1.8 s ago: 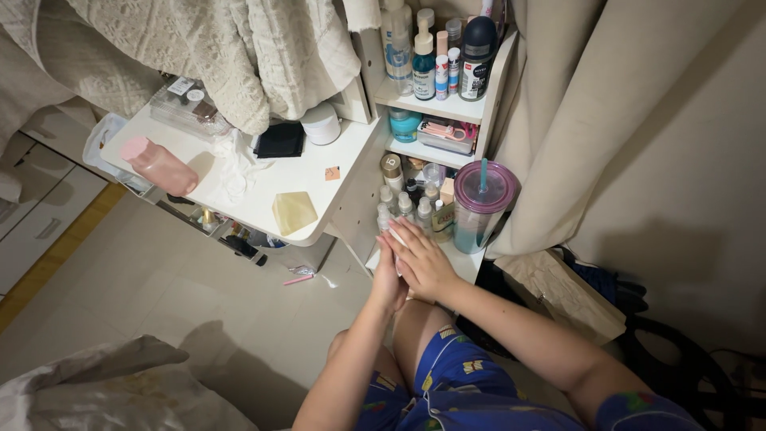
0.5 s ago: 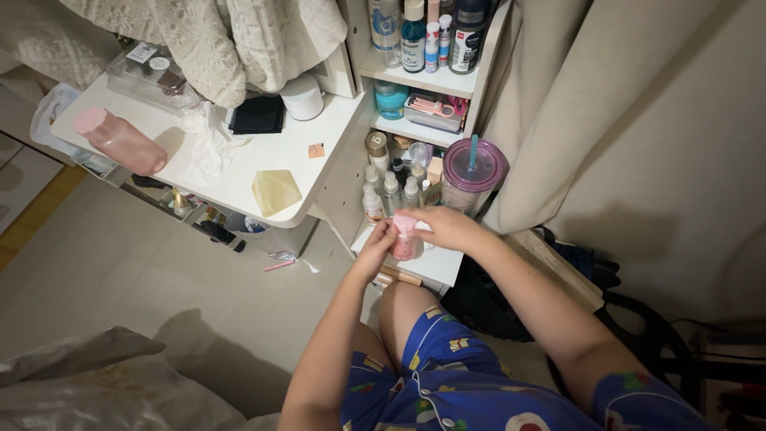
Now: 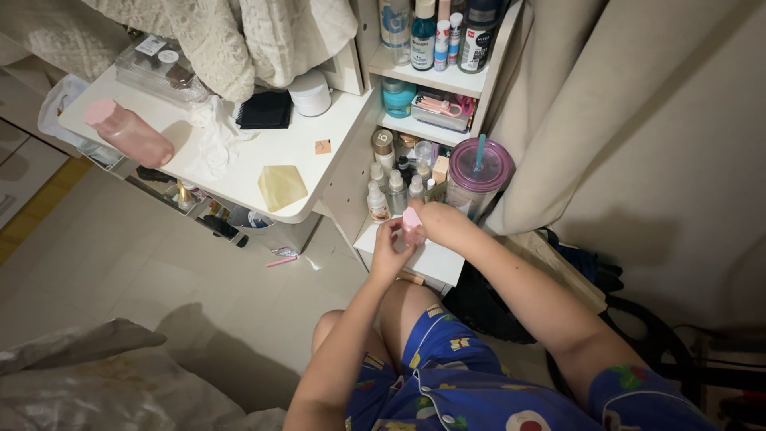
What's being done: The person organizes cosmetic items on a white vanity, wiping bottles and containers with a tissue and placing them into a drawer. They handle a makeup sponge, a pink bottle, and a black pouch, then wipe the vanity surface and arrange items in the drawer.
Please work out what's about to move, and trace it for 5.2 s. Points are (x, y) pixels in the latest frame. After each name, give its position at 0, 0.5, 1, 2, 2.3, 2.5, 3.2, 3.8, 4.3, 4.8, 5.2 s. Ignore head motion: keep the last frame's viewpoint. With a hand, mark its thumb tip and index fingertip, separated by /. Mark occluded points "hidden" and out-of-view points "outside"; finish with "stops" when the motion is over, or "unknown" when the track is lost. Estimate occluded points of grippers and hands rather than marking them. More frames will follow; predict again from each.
small pink bottle: (412, 226) (414, 232) (414, 225) (420, 226) (417, 224) (420, 226) (451, 202) (449, 193) (467, 195) stops
tumbler with purple lid and straw: (476, 178) (476, 178) (471, 186) (389, 216) (386, 208) (384, 206) (387, 194) (386, 191) (405, 191) stops
crumpled white tissue wad: (434, 221) (440, 215) (477, 183) (427, 185) (424, 226) (428, 225) (445, 208) (459, 195) (400, 246) (226, 227) (164, 167)
left hand: (415, 243)/(401, 220) (422, 246)/(404, 225) (424, 237)/(403, 217) (414, 249)/(364, 221) (411, 240)/(367, 208) (409, 238)/(365, 206) (413, 231)/(363, 200) (408, 232)/(364, 205) (359, 257)/(339, 251) (202, 200)/(179, 198) (165, 157)/(112, 153)
right hand: (415, 231)/(414, 205) (425, 220)/(439, 205) (449, 186)/(493, 145) (424, 190)/(420, 179) (416, 232)/(420, 212) (422, 235)/(423, 210) (445, 205)/(461, 181) (456, 200)/(460, 175) (394, 264)/(397, 244) (215, 243)/(215, 226) (161, 172)/(150, 151)

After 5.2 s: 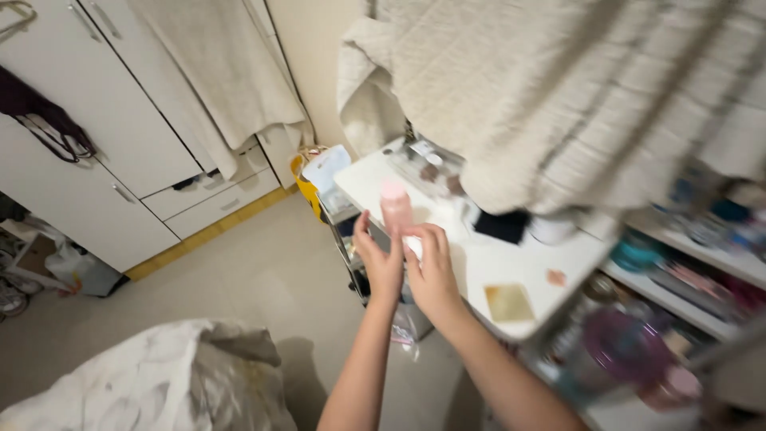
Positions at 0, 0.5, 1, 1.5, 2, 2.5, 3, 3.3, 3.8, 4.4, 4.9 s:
tall pink bottle: (396, 210) (390, 226) (467, 328) (625, 393) (652, 415) outside outside outside outside hidden hidden
crumpled white tissue wad: (412, 247) (417, 235) (482, 343) (668, 393) (674, 380) outside outside (690, 423) (694, 427) outside (547, 298)
left hand: (397, 230)/(364, 214) (397, 249)/(377, 224) (446, 353)/(439, 302) (596, 387)/(575, 344) (600, 390)/(630, 371) outside/(626, 416) outside/(640, 417) outside/(638, 417) outside (592, 427)/(598, 420) (511, 330)/(483, 292)
right hand: (406, 249)/(409, 232) (408, 235)/(419, 216) (484, 357)/(481, 320) (651, 390)/(646, 355) (681, 393)/(656, 352) outside/(667, 403) outside/(671, 409) outside/(671, 403) outside/(684, 404) outside/(660, 419) (547, 305)/(543, 278)

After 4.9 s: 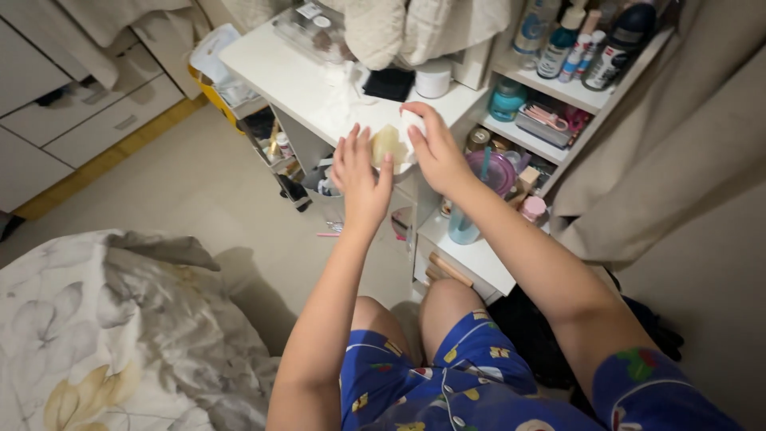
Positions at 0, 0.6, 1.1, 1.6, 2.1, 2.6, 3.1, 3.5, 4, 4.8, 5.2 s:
crumpled white tissue wad: (412, 125) (368, 173) (331, 220) (330, 226) (356, 241) (396, 233) (371, 240) (374, 208) (363, 231) (432, 249) (448, 252)
pale yellow angular container: (388, 147) (358, 182) (324, 233) (335, 243) (349, 237) (384, 241) (379, 233) (376, 227) (389, 234) (411, 246) (435, 244)
left hand: (388, 160)/(364, 130) (340, 192)/(338, 164) (306, 233)/(314, 204) (302, 234)/(325, 214) (329, 226)/(345, 206) (363, 229)/(382, 206) (365, 229)/(383, 210) (357, 221)/(369, 206) (346, 227)/(357, 215) (394, 229)/(416, 222) (410, 222)/(440, 229)
right hand: (411, 130)/(408, 109) (370, 159)/(359, 154) (326, 219)/(313, 207) (317, 229)/(315, 229) (352, 225)/(346, 220) (396, 225)/(390, 218) (362, 223)/(339, 201) (371, 193)/(360, 186) (361, 223)/(356, 213) (416, 262)/(408, 229) (436, 266)/(434, 232)

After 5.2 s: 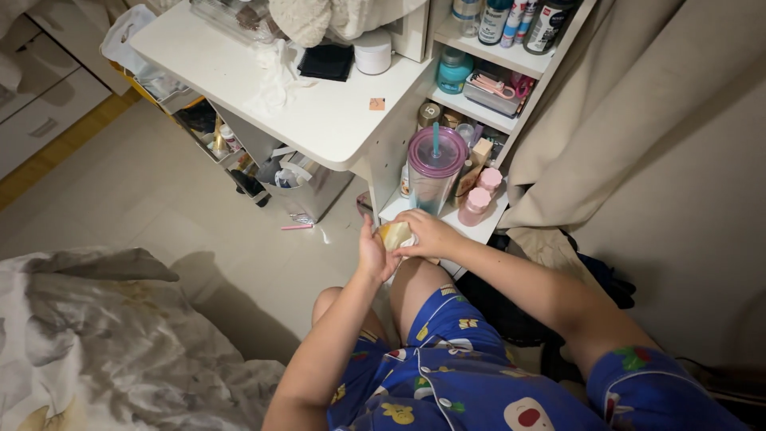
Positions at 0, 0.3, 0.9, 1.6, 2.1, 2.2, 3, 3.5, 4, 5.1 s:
crumpled white tissue wad: (408, 242) (417, 237) (434, 229) (444, 232) (416, 230) (415, 230) hidden hidden hidden (339, 190)
pale yellow angular container: (395, 235) (398, 234) (400, 228) (399, 218) (395, 215) (395, 215) (404, 209) (398, 201) stops
left hand: (367, 216)/(399, 218) (405, 233)/(392, 211) (409, 236)/(395, 214) (413, 224)/(393, 208) (403, 226)/(382, 212) (404, 226)/(381, 216) (410, 223)/(391, 210) (404, 231)/(384, 217) (399, 233)/(387, 215) (332, 186)/(335, 171)
right hand: (397, 257)/(392, 223) (403, 250)/(402, 220) (430, 231)/(424, 225) (430, 231)/(437, 228) (411, 233)/(411, 210) (412, 234)/(411, 211) (429, 239)/(417, 212) (422, 248)/(416, 216) (417, 247)/(413, 221) (364, 162)/(352, 124)

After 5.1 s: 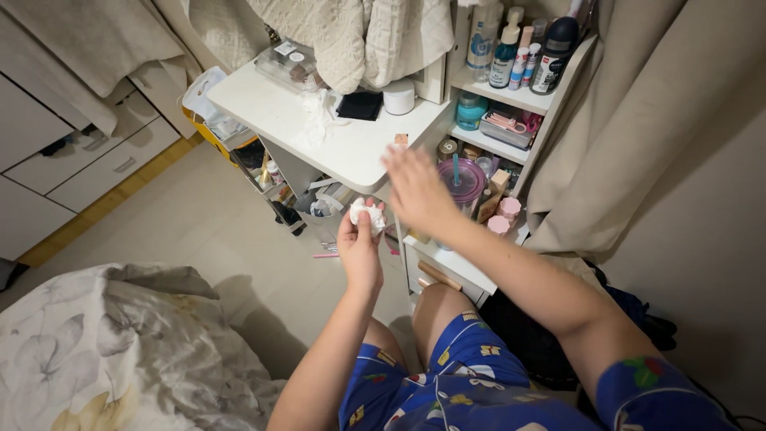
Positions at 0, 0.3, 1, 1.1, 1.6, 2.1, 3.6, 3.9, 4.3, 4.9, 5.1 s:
crumpled white tissue wad: (367, 215) (359, 183) (411, 138) (425, 120) (486, 94) (469, 98) (395, 177) (375, 186) (387, 169) (347, 186) (346, 213)
loose white wipe: (317, 115) (317, 115) (317, 115) (317, 115) (317, 115) (317, 115) (317, 115) (317, 115) (317, 105) (346, 170) (330, 194)
small peach square packet: (401, 139) (399, 136) (428, 128) (451, 112) (528, 84) (535, 78) (522, 89) stops
left hand: (361, 212)/(364, 199) (359, 185)/(356, 170) (418, 142)/(414, 125) (433, 125)/(430, 108) (494, 95)/(490, 84) (482, 94)/(479, 89) (387, 182)/(384, 181) (357, 188)/(355, 185) (319, 136)/(305, 101) (330, 195)/(327, 188) (344, 230)/(337, 212)
right hand: (390, 191)/(381, 158) (413, 163)/(408, 132) (438, 136)/(435, 124) (458, 122)/(455, 109) (532, 94)/(535, 82) (537, 93)/(539, 77) (406, 186)/(398, 166) (389, 195)/(374, 178) (396, 175)/(385, 158) (358, 185)/(348, 172) (342, 225)/(338, 195)

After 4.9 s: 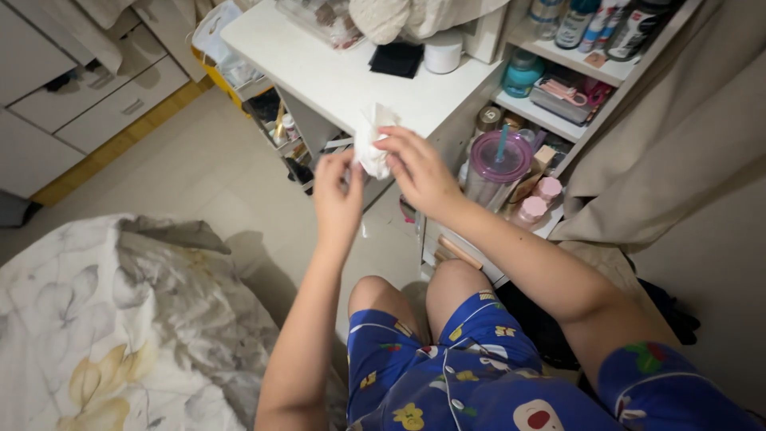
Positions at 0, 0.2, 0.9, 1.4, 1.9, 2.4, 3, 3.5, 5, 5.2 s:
crumpled white tissue wad: (378, 158) (375, 187) (395, 206) (384, 212) hidden hidden hidden hidden hidden hidden
loose white wipe: (373, 138) (354, 164) (378, 215) (387, 234) (400, 202) (409, 191) (428, 190) (409, 198) (456, 245) (476, 245)
thin pink stick: (339, 214) (339, 214) (339, 214) (339, 214) (339, 214) (339, 214) (366, 200) (351, 209) (443, 230) (469, 226)
left hand: (358, 166)/(355, 158) (370, 204)/(363, 184) (371, 220)/(361, 203) (379, 229)/(366, 217) (366, 214)/(360, 208) (346, 210)/(343, 204) (362, 209)/(358, 198) (350, 214)/(346, 211) (433, 258)/(436, 242) (459, 251)/(458, 239)
right hand: (390, 158)/(381, 142) (369, 199)/(367, 166) (390, 209)/(389, 202) (376, 221)/(375, 216) (401, 190)/(406, 183) (416, 175)/(420, 173) (432, 177)/(435, 174) (414, 185)/(417, 180) (449, 227)/(448, 222) (476, 225)/(472, 220)

